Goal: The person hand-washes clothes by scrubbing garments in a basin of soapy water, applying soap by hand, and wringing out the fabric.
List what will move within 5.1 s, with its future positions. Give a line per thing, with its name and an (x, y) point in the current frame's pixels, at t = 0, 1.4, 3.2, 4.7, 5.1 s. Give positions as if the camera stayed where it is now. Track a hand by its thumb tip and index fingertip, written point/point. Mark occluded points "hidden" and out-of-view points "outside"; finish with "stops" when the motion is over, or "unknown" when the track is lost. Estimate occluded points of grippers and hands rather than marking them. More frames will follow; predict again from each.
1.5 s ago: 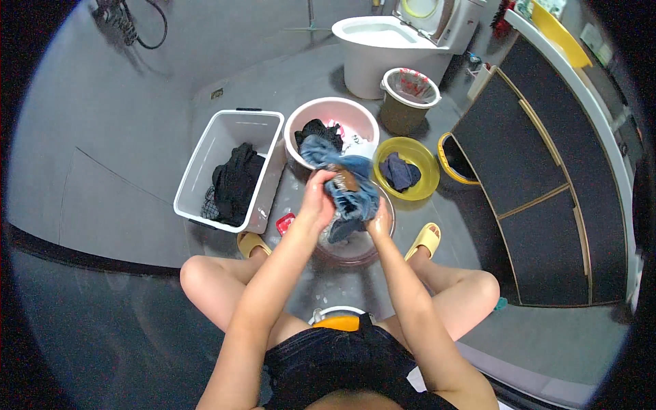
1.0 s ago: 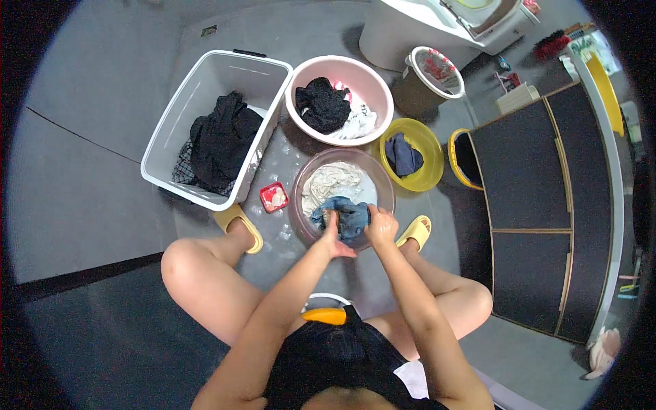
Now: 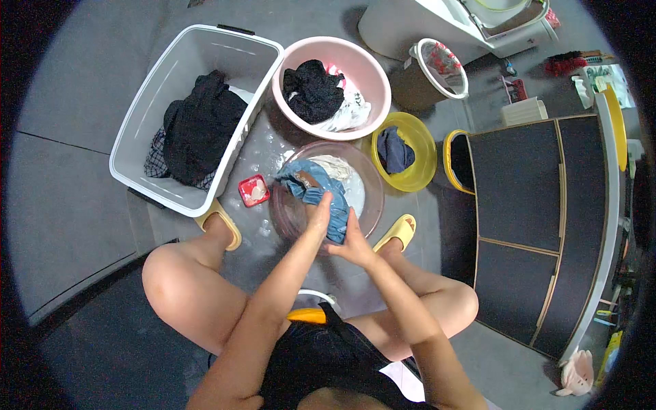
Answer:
blue denim shorts: (319, 195) (323, 223) (356, 105) stops
off-white garment: (330, 167) (330, 167) (326, 181) (336, 215) (308, 200)
left hand: (327, 193)/(324, 188) (328, 217)/(321, 209) (317, 209)/(320, 187) (295, 188)/(292, 187) (197, 129)/(189, 124)
right hand: (332, 236)/(351, 207) (312, 205)/(317, 192) (340, 211)/(348, 204) (371, 202)/(372, 204) (311, 196)/(315, 189)

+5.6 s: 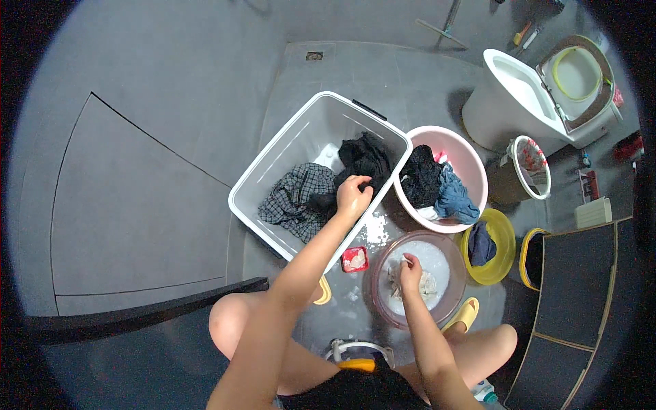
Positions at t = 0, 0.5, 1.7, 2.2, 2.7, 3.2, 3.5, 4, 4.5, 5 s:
off-white garment: (414, 282) (425, 304) stops
black garment: (361, 167) (405, 211) (430, 281) (430, 285) (430, 286) (422, 283) (431, 279) (446, 277) (435, 285) (426, 276)
left hand: (362, 186)/(362, 178) (421, 277)/(424, 268) (424, 274)/(429, 257) (411, 260)/(419, 246) (436, 263)/(451, 269) (413, 243)/(421, 249) (417, 243)/(416, 237) (429, 308)/(429, 268) (413, 264)/(427, 266) (419, 264)/(439, 271)
right hand: (401, 260)/(403, 255) (434, 245)/(431, 236) (440, 301)/(449, 293) (473, 299)/(471, 285) (454, 293)/(455, 285) (478, 296)/(477, 285) (494, 295)/(501, 287) (472, 284)/(467, 276) (477, 293)/(484, 290) (444, 290)/(447, 280)

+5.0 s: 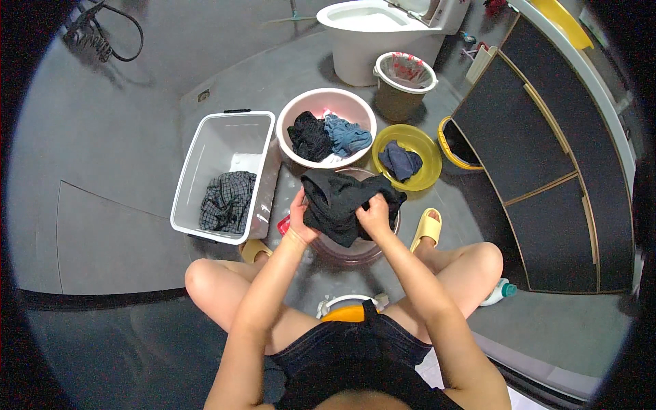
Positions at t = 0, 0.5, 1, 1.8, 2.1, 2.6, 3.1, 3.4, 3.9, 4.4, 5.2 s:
off-white garment: (330, 210) (330, 210) (330, 210) (330, 210) (335, 213) (355, 195) (356, 216) (357, 219) (361, 223) (350, 199) (338, 186)
black garment: (345, 203) (342, 192) (359, 203) (250, 189) (253, 198) (253, 198) (253, 198) (232, 199) (223, 202) stops
translucent mauve wash basin: (351, 218) (351, 218) (351, 218) (351, 218) (351, 218) (351, 218) (357, 222) (356, 220) (363, 221) (357, 212) (351, 203)
left hand: (308, 186)/(330, 184) (295, 184)/(293, 176) (353, 211)/(350, 187) (253, 206)/(226, 199) (291, 218)/(288, 199) (347, 233)/(338, 208) (320, 208)/(312, 194) (276, 189)/(260, 171) (341, 223)/(331, 208) (368, 215)/(354, 197) (366, 209)/(361, 195)
right hand: (359, 203)/(360, 195) (396, 183)/(394, 178) (375, 198)/(369, 198) (349, 212)/(349, 210) (346, 235)/(350, 225) (384, 200)/(382, 200) (390, 235)/(402, 233) (394, 231)/(403, 228) (400, 230)/(404, 226) (394, 209)/(399, 203) (381, 187)/(383, 187)

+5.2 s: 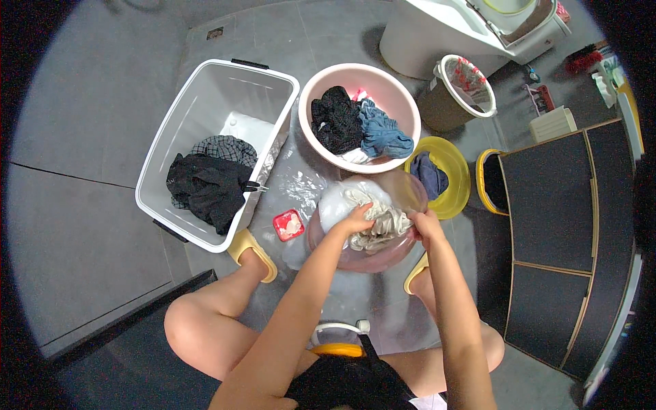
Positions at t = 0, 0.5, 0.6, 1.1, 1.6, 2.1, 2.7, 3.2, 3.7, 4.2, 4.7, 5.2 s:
off-white garment: (377, 220) (373, 215) (371, 213) (368, 212) (371, 238) (370, 248) (378, 252) (380, 265) (405, 264) (379, 260) (354, 261) (350, 266)
translucent mauve wash basin: (368, 220) (365, 218) (365, 218) (363, 217) (365, 242) (368, 253) stops
left hand: (376, 222)/(372, 202) (372, 220)/(370, 203) (369, 221)/(368, 204) (367, 222)/(365, 207) (355, 230)/(344, 219) (366, 239)/(366, 236) (341, 227)/(337, 218) (354, 262)/(360, 240) (367, 253)/(360, 235) (343, 232)/(359, 231) (354, 242)/(363, 236) (343, 251)/(350, 244)
right hand: (410, 213)/(409, 211) (406, 206)/(405, 210) (405, 204)/(403, 209) (402, 200)/(402, 203) (406, 267)/(410, 256) (369, 255)/(372, 243) (433, 242)/(426, 240) (365, 264)/(363, 253) (460, 267)/(451, 256) (436, 247)/(431, 243) (370, 263)/(368, 259) (380, 269)/(384, 267)

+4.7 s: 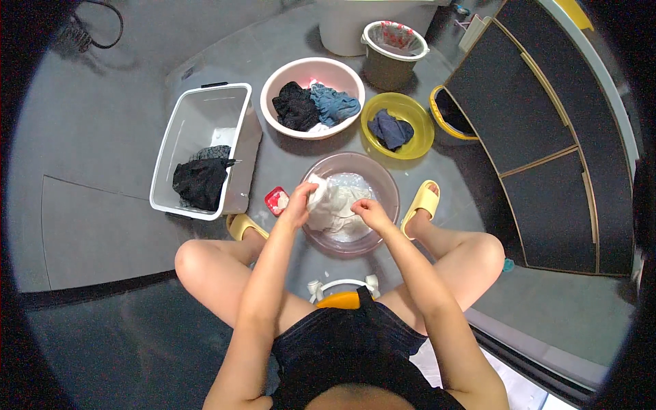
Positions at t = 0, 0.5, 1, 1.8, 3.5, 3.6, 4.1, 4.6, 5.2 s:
off-white garment: (333, 207) (328, 209) (339, 220) (359, 213) (340, 210) (342, 213) (324, 205) (336, 207) (347, 214)
left hand: (320, 182)/(329, 178) (307, 186)/(315, 182) (315, 202)/(311, 201) (320, 212)/(321, 208) (304, 189)/(305, 190) (325, 198)/(326, 199) (272, 174)/(277, 181) (313, 179)/(317, 184) (322, 188)/(316, 186)
right hand: (353, 210)/(352, 209) (361, 212)/(367, 211) (362, 243)/(369, 242) (401, 198)/(403, 201) (379, 198)/(378, 195) (350, 211)/(354, 193) (384, 206)/(379, 199) (363, 198)/(356, 186) (374, 210)/(369, 213)

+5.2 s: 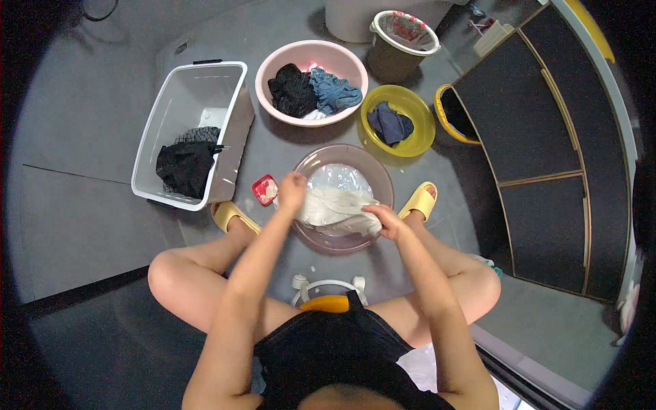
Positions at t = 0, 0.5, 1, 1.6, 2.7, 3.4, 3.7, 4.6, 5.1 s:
off-white garment: (336, 209) (316, 208) (325, 209) (326, 208) (343, 202) (340, 206) (342, 203) (334, 196) (343, 201)
left hand: (311, 181)/(305, 178) (365, 223)/(363, 217) (270, 189)/(265, 187) (276, 199)/(270, 196) (326, 173)/(324, 171) (359, 202)/(353, 182) (357, 206)/(353, 187) (315, 178)/(331, 164) (335, 202)/(331, 181)
right hand: (366, 208)/(359, 210) (368, 191)/(355, 199) (368, 190)/(339, 192) (370, 190)/(341, 192) (376, 192)/(350, 192) (368, 184)/(349, 183) (363, 184)/(345, 183) (357, 191)/(338, 182) (354, 186)/(330, 182)

